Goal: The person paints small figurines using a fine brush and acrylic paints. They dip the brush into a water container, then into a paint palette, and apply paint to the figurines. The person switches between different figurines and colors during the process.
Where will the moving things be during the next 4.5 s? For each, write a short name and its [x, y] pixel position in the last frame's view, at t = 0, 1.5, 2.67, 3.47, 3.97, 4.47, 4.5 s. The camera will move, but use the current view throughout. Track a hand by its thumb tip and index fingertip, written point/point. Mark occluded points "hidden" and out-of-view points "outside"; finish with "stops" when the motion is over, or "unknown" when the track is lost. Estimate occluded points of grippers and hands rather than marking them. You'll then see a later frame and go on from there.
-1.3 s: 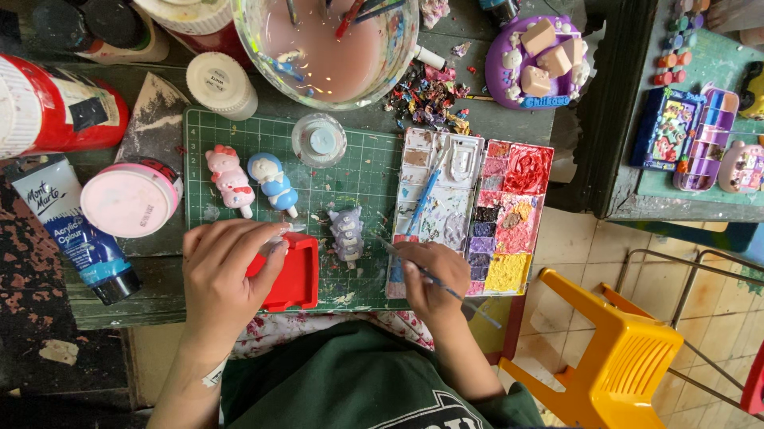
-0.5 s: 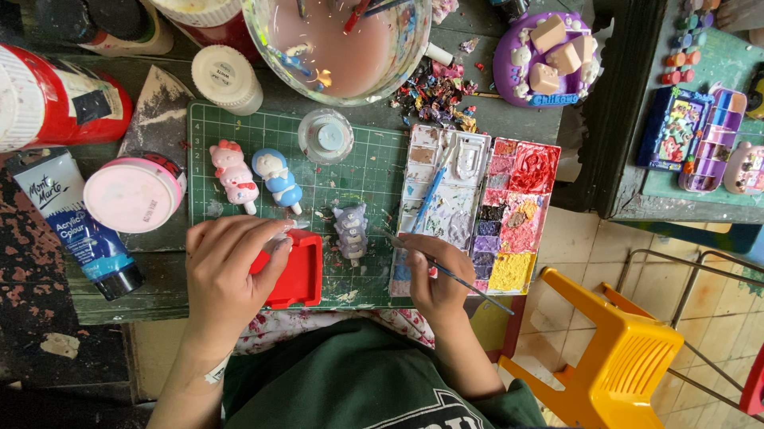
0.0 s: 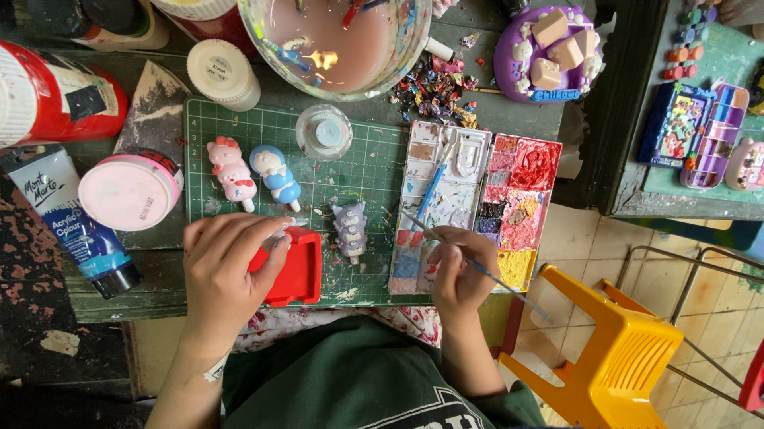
thin blue paintbrush: [475, 265] [451, 271] [449, 290] [426, 287] [424, 290] [492, 275] [487, 275]
right hand: [453, 240]/[455, 235] [423, 249]/[419, 246] [413, 262]/[415, 259] [403, 263]/[405, 260] [404, 265]/[407, 266] [470, 255]/[474, 250] [464, 256]/[469, 251]

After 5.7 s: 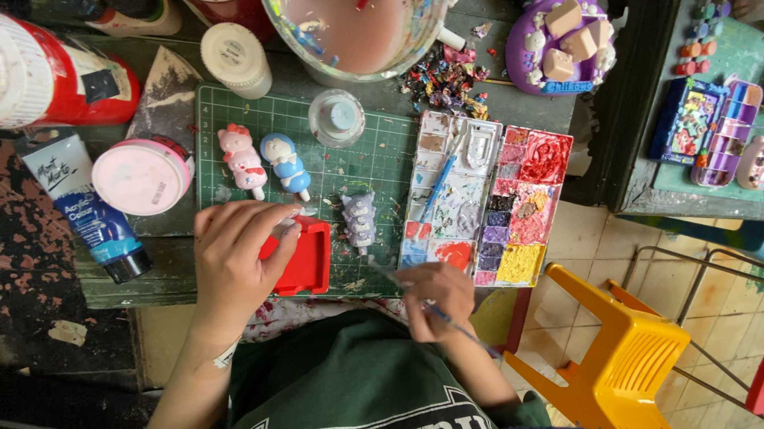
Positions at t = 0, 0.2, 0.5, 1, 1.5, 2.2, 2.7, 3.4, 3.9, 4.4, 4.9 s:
thin blue paintbrush: [437, 312] [415, 313] [415, 311] [418, 308] [420, 309] [458, 296] [429, 304] [428, 304] [431, 301] [432, 301] [552, 291]
right hand: [410, 281]/[416, 285] [388, 286]/[396, 289] [385, 275]/[396, 279] [392, 275]/[401, 277] [393, 277]/[403, 280] [429, 264]/[441, 266] [399, 270]/[405, 268] [402, 276]/[403, 272] [404, 271]/[405, 269] [403, 276]/[403, 273] [532, 264]/[533, 261]

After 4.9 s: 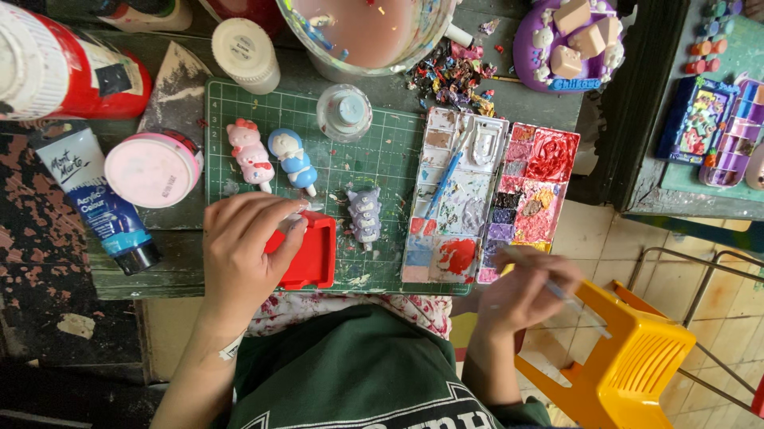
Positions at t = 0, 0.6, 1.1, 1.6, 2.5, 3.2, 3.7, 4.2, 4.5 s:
thin blue paintbrush: [556, 290] [582, 291] [570, 271] [573, 260] [406, 240] [428, 269] [432, 299] [424, 304] [427, 303]
blue figurine: [292, 161] [292, 161] [292, 161] [304, 161] [318, 258] [372, 282] [371, 279] [364, 284] [366, 291]
left hand: [302, 221]/[297, 203] [193, 227]/[193, 215] [281, 186]/[273, 149] [308, 176]/[309, 107] [341, 264]/[306, 214] [369, 301]/[340, 285] [340, 270]/[346, 231] [342, 279]/[345, 233] [346, 287]/[351, 240]
right hand: [536, 262]/[538, 260] [570, 251]/[578, 254] [562, 241]/[580, 241] [560, 234]/[577, 236] [369, 246]/[385, 237] [369, 271]/[406, 260] [370, 293]/[413, 293] [369, 298]/[405, 298] [368, 298]/[406, 293]

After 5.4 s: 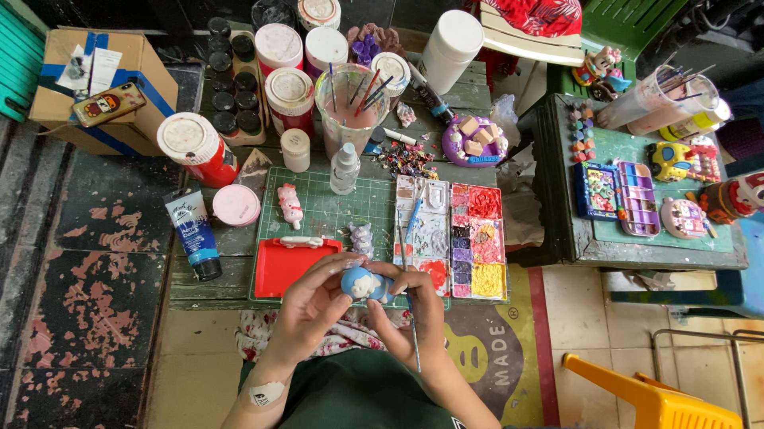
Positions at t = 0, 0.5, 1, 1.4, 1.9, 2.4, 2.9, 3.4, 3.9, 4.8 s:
thin blue paintbrush: [409, 298] [413, 296] [531, 278] [527, 276] [504, 263] [520, 252] [505, 253] [501, 255] [503, 259] [404, 286]
blue figurine: [365, 285] [359, 271] [333, 257] [321, 259] [307, 242] [327, 207] [333, 216] [326, 217] stops
pink cat figurine: [290, 205] [290, 205] [290, 205] [290, 205] [290, 205] [290, 205] [290, 205] [290, 205] [291, 208] [349, 254]
left hand: [347, 298]/[355, 261] [337, 287]/[343, 253] [315, 271]/[318, 239] [302, 258]/[310, 228] [297, 255]/[295, 226] [323, 210]/[325, 189] [333, 204]/[346, 194] [295, 197]/[303, 172] [287, 223]/[292, 181] [345, 277]/[341, 221]
right hand: [371, 304]/[394, 290] [382, 287]/[398, 278] [524, 265]/[511, 256] [497, 259]/[494, 261] [494, 249]/[483, 237] [523, 246]/[513, 244] [509, 249]/[501, 247] [503, 253]/[496, 251] [506, 257]/[499, 254] [371, 293]/[390, 284]

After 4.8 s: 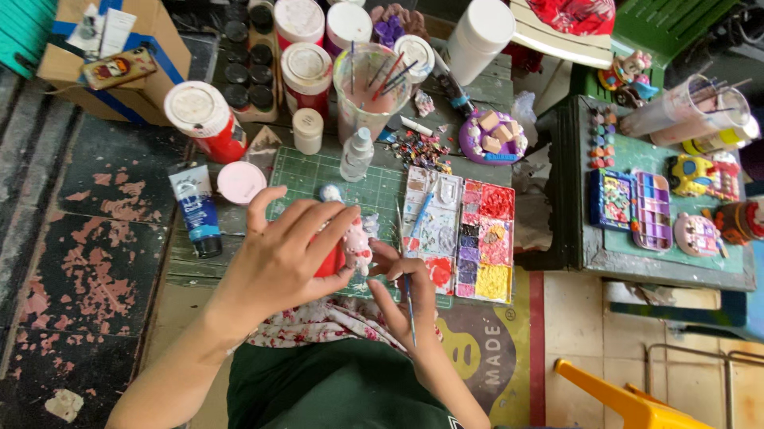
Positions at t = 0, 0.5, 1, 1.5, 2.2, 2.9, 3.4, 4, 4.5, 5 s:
thin blue paintbrush: [407, 280] [424, 296] [428, 297] [424, 302] [467, 230] [383, 65] hidden hidden hidden hidden
pink cat figurine: [357, 244] [378, 265] [383, 265] [377, 272] [231, 257] [245, 278] [253, 278] [289, 276] [322, 279] [323, 281]
thin red paintbrush: [388, 76] [388, 76] [388, 76] [388, 76] hidden hidden [373, 70] [380, 43] [422, 66] [468, 96]
left hand: [349, 266]/[350, 208] [368, 285]/[371, 235] [368, 281]/[376, 241] [359, 292]/[365, 250] [215, 247]/[238, 220] [229, 268]/[258, 240] [238, 270]/[266, 244] [272, 274]/[289, 252] [306, 283]/[322, 256] [306, 284]/[323, 258]
right hand: [373, 284]/[392, 277] [385, 288]/[409, 287] [396, 285]/[412, 291] [391, 291]/[409, 299] [471, 233]/[461, 227] [382, 63]/[377, 50] [378, 42]/[387, 25] [370, 30]/[376, 23] [436, 54]/[444, 52] [466, 96]/[482, 92]

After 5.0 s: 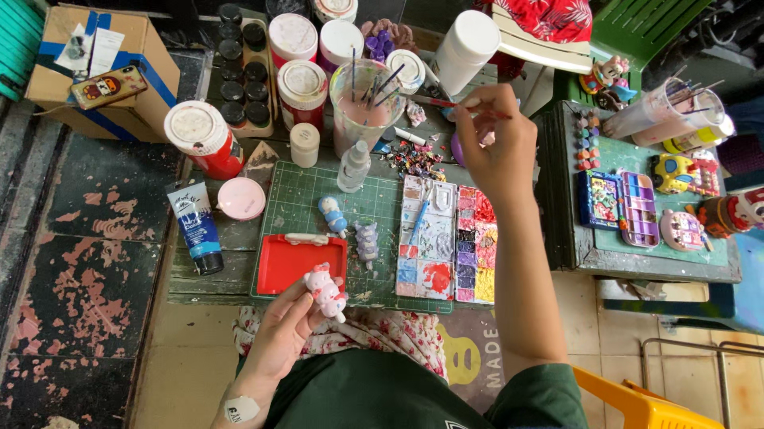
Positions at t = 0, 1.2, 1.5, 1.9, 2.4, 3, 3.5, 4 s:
pink cat figurine: [325, 292] [334, 300] [333, 301] [332, 299] [336, 302] [343, 301] [337, 302] [326, 296]
thin red paintbrush: [460, 107] [461, 278] [460, 283] [457, 285] [458, 283] [467, 288] [464, 290] [463, 293]
left hand: [307, 296]/[322, 269] [315, 295]/[333, 278] [314, 295]/[333, 277] [315, 293]/[333, 277] [318, 296]/[337, 279] [322, 300]/[339, 277] [326, 306]/[337, 280] [312, 301]/[324, 273]
right hand: [458, 107]/[472, 103] [468, 278]/[460, 275] [465, 280]/[460, 278] [461, 284]/[451, 280] [458, 281]/[457, 278] [458, 285]/[471, 283] [454, 285]/[460, 279] [454, 286]/[456, 282]

